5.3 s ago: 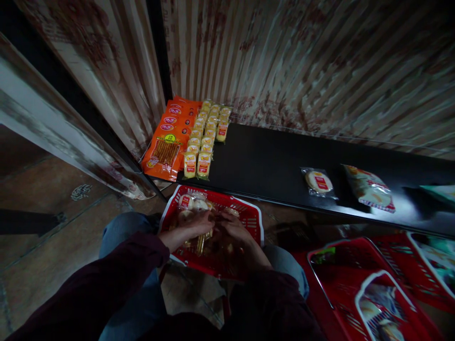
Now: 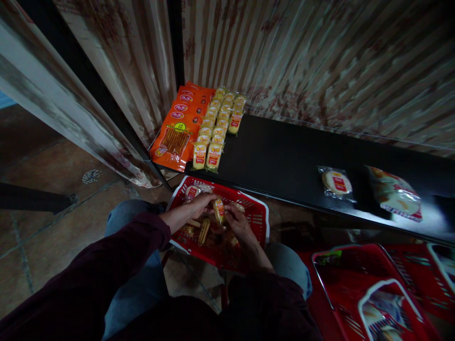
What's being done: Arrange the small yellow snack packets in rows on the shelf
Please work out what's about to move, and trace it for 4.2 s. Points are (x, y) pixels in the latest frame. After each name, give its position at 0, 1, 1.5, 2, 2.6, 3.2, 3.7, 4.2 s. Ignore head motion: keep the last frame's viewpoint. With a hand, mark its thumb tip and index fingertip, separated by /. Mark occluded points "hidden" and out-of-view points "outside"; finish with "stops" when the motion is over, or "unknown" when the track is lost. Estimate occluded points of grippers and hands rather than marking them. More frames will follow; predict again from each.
small yellow snack packet: (219, 211) (222, 213) (233, 198) (245, 170) (243, 153) (242, 145) (241, 135) (238, 132)
left hand: (218, 198)/(219, 200) (226, 207)/(224, 204) (230, 193)/(230, 190) (233, 183)/(237, 173) (236, 183)/(238, 160) (237, 174)/(241, 151) (242, 168)/(245, 145) (240, 163)/(239, 142)
right hand: (224, 212)/(221, 209) (226, 216)/(221, 211) (235, 205)/(232, 196) (246, 179)/(243, 171) (242, 163)/(241, 156) (241, 155)/(239, 150) (241, 148)/(239, 143) (238, 141)/(238, 136)

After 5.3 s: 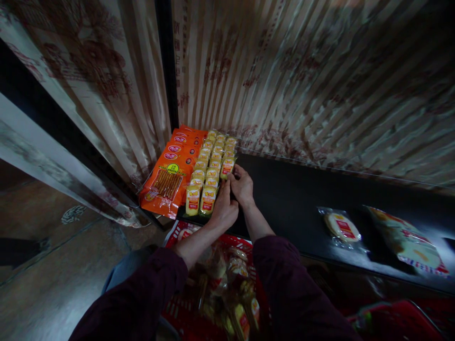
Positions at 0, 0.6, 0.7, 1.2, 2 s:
left hand: (234, 202)/(232, 179) (234, 202)/(229, 176) (234, 201)/(229, 176) (236, 212)/(238, 190) (227, 253)/(240, 249)
right hand: (229, 174)/(231, 165) (230, 172)/(230, 164) (230, 172)/(230, 165) (238, 189)/(232, 184) (238, 250)/(230, 230)

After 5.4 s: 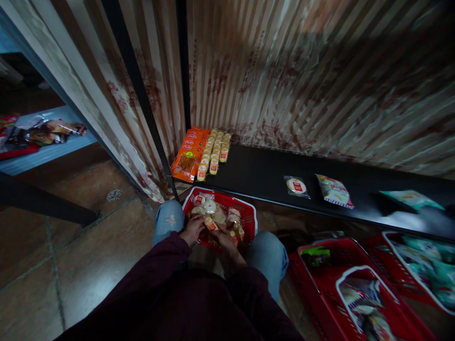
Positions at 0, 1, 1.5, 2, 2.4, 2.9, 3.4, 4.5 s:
small yellow snack packet: (211, 224) (209, 223) (214, 215) (213, 205) (215, 188) (216, 179) (214, 173) (213, 172)
left hand: (207, 217)/(204, 217) (208, 223)/(206, 222) (209, 224)/(210, 215) (206, 216)/(209, 206) (210, 204)/(211, 190) (212, 191)/(213, 179) (209, 187)/(213, 176) (204, 183)/(209, 178)

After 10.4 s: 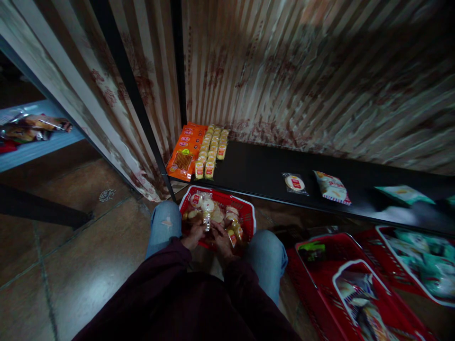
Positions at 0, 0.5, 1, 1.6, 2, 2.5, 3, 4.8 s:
small yellow snack packet: hidden (211, 219) (212, 221) (215, 214) (220, 199) (224, 186) (227, 175) (223, 158)

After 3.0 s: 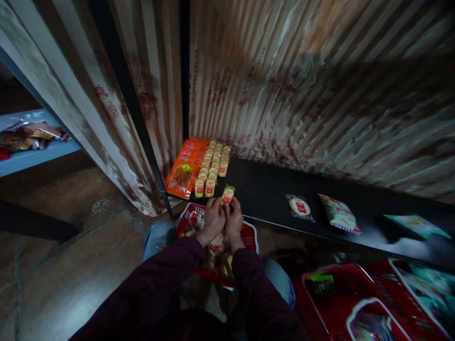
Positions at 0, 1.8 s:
small yellow snack packet: (227, 196) (224, 176)
left hand: (219, 210)/(224, 199) (229, 189)/(230, 179)
right hand: (227, 204)/(229, 197) (226, 187)/(226, 179)

